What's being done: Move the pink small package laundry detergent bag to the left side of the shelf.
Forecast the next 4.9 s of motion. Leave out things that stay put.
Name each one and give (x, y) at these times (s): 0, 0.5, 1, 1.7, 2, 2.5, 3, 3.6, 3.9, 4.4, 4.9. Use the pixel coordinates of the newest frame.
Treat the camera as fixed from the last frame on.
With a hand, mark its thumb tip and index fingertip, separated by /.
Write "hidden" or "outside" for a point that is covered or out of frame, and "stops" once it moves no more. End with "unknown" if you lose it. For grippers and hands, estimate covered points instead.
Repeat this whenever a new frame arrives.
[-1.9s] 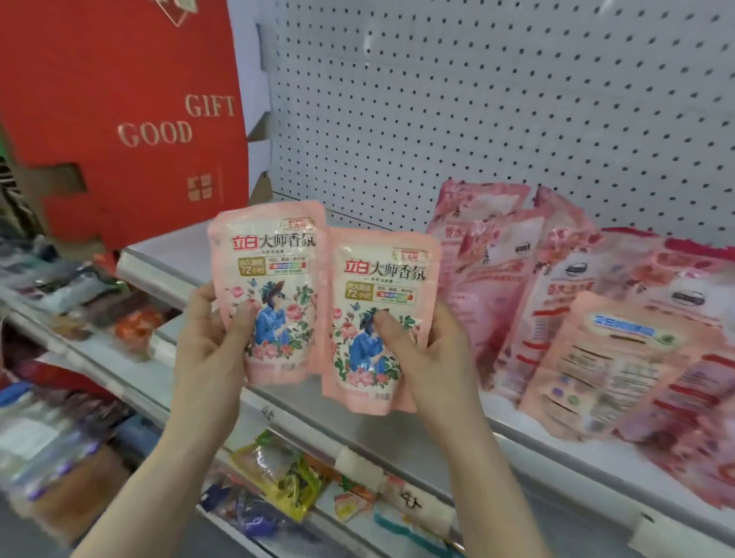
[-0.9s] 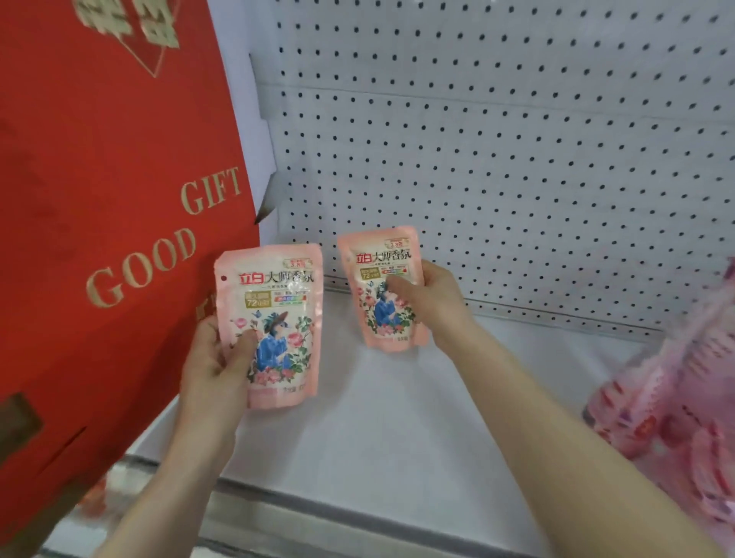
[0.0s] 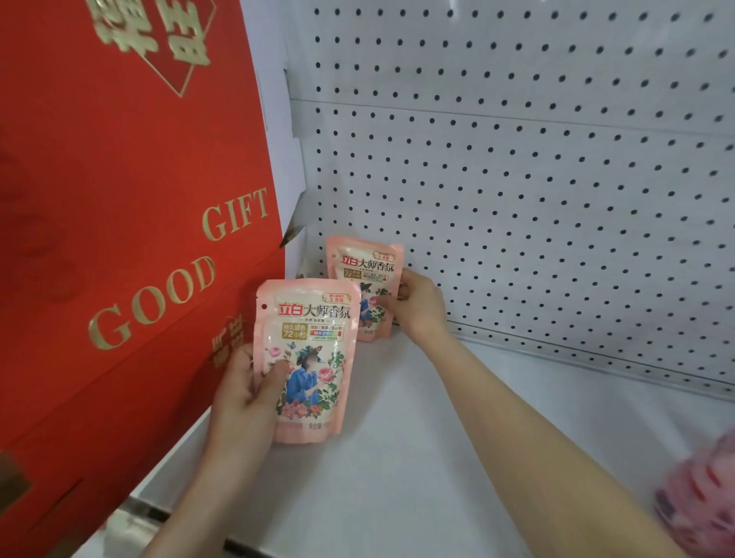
small peach-pink floral detergent pouch: (305, 360) (346, 321) (357, 299) (357, 293) stops
small peach-pink floral detergent pouch: (364, 285) (363, 257) stops
left hand: (283, 365)/(288, 350) (325, 329)/(323, 321) (342, 362)/(339, 325) (362, 353)/(365, 317) (462, 418)/(476, 377) outside outside outside outside outside outside
right hand: (376, 301)/(382, 282) (369, 281)/(370, 279) (372, 250)/(372, 247) (435, 289)/(433, 266) (565, 434)/(564, 400) outside outside unknown

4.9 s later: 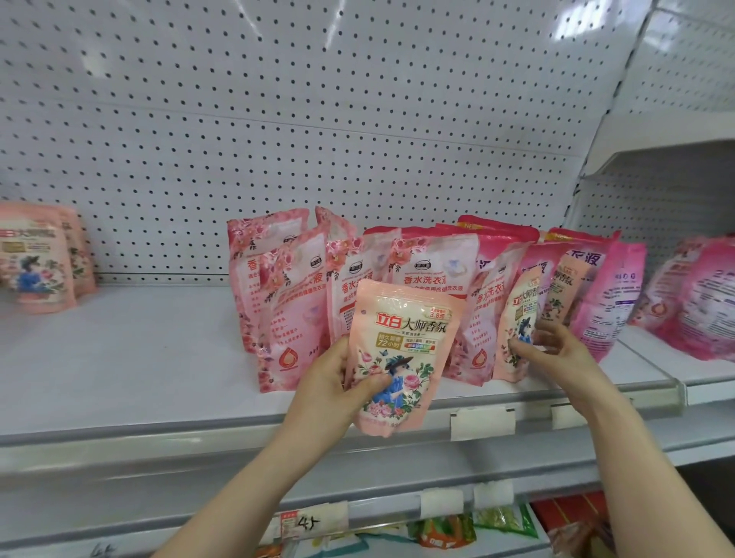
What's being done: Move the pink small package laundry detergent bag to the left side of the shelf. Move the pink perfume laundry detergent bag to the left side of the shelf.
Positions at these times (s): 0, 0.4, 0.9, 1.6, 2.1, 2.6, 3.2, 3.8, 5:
small peach-pink floral detergent pouch: (399, 357) (398, 359) (365, 359) (29, 364) outside outside outside outside outside
small peach-pink floral detergent pouch: (520, 322) (529, 331) (522, 340) (204, 373) (39, 291) (2, 273) outside hidden hidden
left hand: (385, 380)/(381, 347) (385, 382)/(381, 350) (363, 376)/(349, 346) (49, 373)/(31, 353) outside outside outside (1, 330)/outside (262, 364)/(273, 322)
right hand: (511, 345)/(528, 324) (504, 353)/(521, 324) (515, 332)/(530, 318) (194, 358)/(205, 337) (30, 263)/(27, 264) outside/(4, 249) outside outside (382, 393)/(389, 368)

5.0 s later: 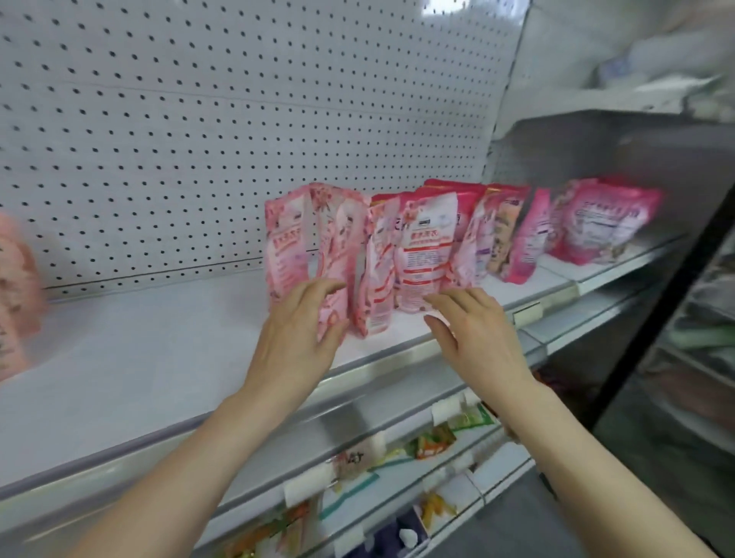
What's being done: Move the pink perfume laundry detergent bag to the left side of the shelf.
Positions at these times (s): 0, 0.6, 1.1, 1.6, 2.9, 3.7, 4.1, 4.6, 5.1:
small peach-pink floral detergent pouch: (503, 234) (503, 234) (503, 234) (493, 215) (493, 252) (495, 255) (486, 255) (488, 257) (506, 259)
small peach-pink floral detergent pouch: hidden hidden hidden hidden hidden (511, 198) (504, 212) stops
magenta laundry detergent pouch: (527, 236) (527, 236) (534, 230) (538, 236) (544, 226) (558, 248) (558, 248) (555, 263) (556, 261)
magenta laundry detergent pouch: (506, 198) (506, 198) (506, 198) (506, 198) (506, 198) (530, 210) (539, 202) stops
left hand: (345, 319)/(344, 283) (550, 262)/(536, 226) (521, 262)/(524, 237) (509, 237)/(514, 197) (512, 259)/(501, 248) (517, 257)/(503, 241) (505, 258)/(494, 241) (510, 260)/(493, 247) (521, 263)/(517, 247)
right hand: (434, 320)/(434, 301) (572, 264)/(572, 245) (527, 225)/(539, 211) (546, 225)/(549, 232) (532, 241)/(537, 231) (499, 220)/(492, 218) (498, 200)/(502, 188) (521, 249)/(519, 247) (534, 255)/(545, 241)

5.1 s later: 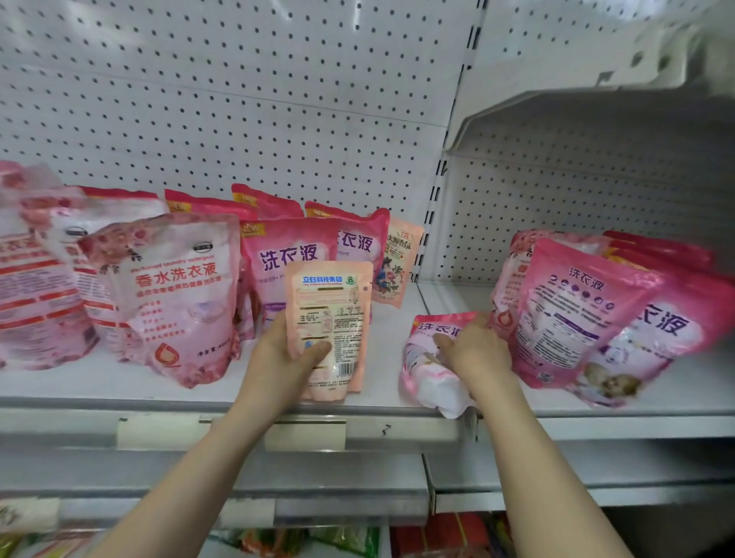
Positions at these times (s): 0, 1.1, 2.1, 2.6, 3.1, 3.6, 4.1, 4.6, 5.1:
small peach-pink floral detergent pouch: (328, 330) (299, 322) (316, 331) (118, 364) outside outside outside outside outside
small peach-pink floral detergent pouch: (396, 262) (396, 262) (510, 303) (241, 375) outside outside outside stops
magenta laundry detergent pouch: (440, 362) (384, 283) stops
left hand: (327, 344)/(316, 314) (298, 337)/(288, 308) (317, 346)/(320, 324) (71, 386)/(72, 353) outside outside outside outside outside
right hand: (440, 340)/(483, 324) (432, 246)/(441, 234) (498, 298)/(501, 296) (256, 367)/(265, 339) outside outside outside outside outside

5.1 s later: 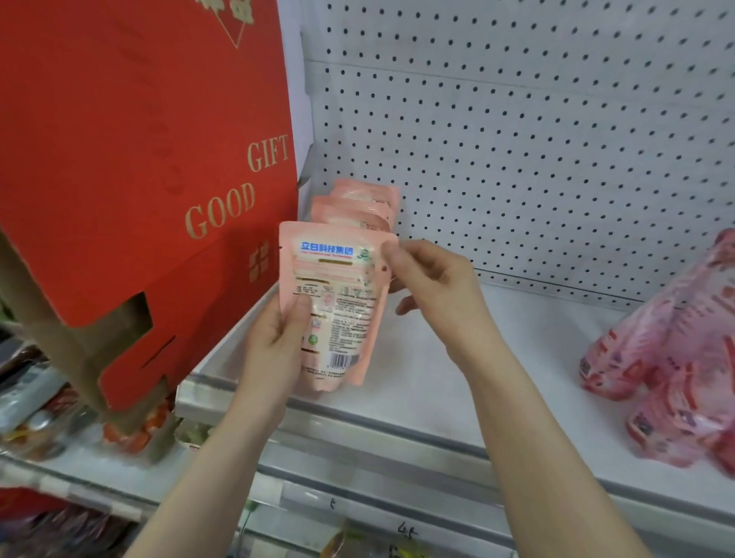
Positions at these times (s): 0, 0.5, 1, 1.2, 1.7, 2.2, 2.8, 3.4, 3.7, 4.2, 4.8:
small peach-pink floral detergent pouch: (333, 305) (397, 310) (353, 301) (327, 300) (330, 295) (313, 304) stops
small peach-pink floral detergent pouch: (341, 280) (325, 275) stops
light pink perfume detergent bag: (637, 339) (637, 339) (637, 339) (637, 339) (637, 339) (637, 339) (633, 314) (503, 293) (496, 301) (501, 311) (472, 320)
light pink perfume detergent bag: (687, 397) (687, 397) (687, 397) (687, 397) (687, 397) (687, 397) outside (624, 338) (638, 335) (632, 330) (535, 229)
left hand: (306, 298)/(319, 279) (378, 323)/(381, 304) (331, 315)/(311, 286) (338, 352)/(294, 283) (336, 349)/(296, 276) (481, 331)/(477, 268) (617, 314)/(613, 306) (505, 307)/(494, 264) (485, 300)/(473, 260) (516, 329)/(493, 283) (482, 334)/(462, 300)
right hand: (387, 254)/(379, 261) (423, 241)/(411, 262) (381, 277)/(379, 264) (358, 284)/(360, 273) (376, 258)/(372, 247) outside outside (652, 257)/(654, 250) (673, 271)/(678, 273) (655, 289)/(641, 289) (528, 214)/(529, 210)

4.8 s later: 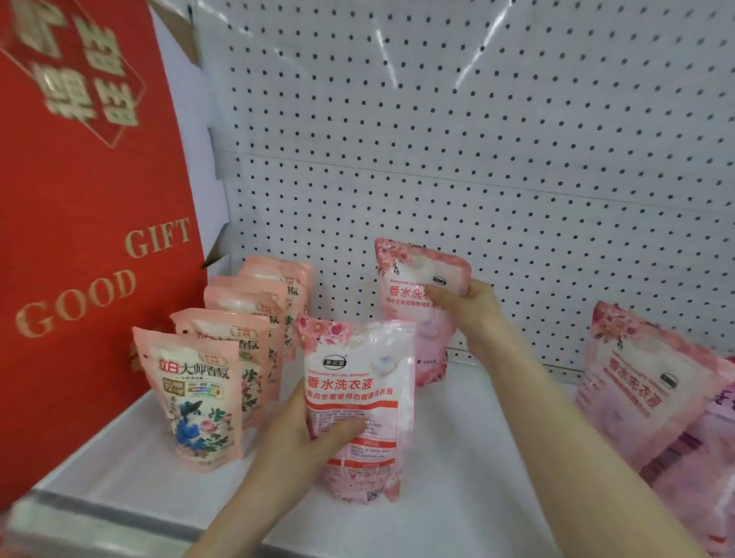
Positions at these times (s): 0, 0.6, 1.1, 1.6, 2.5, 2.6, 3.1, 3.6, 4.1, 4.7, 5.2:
light pink perfume detergent bag: (358, 408) (358, 402) (403, 379) (399, 374) (392, 317) stops
light pink perfume detergent bag: (420, 308) (406, 266) stops
light pink perfume detergent bag: (717, 506) (717, 506) (717, 506) (717, 506) (717, 506) (717, 506) (717, 506) (717, 506) (671, 490) (534, 439) (499, 446)
left hand: (362, 426)/(350, 385) (361, 424)/(350, 382) (384, 436)/(342, 373) (381, 413)/(392, 381) (370, 388)/(363, 340) (368, 388)/(361, 342) (406, 392)/(411, 364) (661, 514)/(638, 451) (644, 495)/(616, 490) (552, 498)/(511, 414) (501, 465)/(498, 405)
right hand: (426, 290)/(426, 286) (428, 263)/(439, 250) (422, 319)/(421, 316) (417, 328)/(424, 281) (411, 274)/(410, 268) (413, 274)/(411, 268) (495, 369)/(492, 342) outside outside (726, 489)/outside (723, 539)/outside

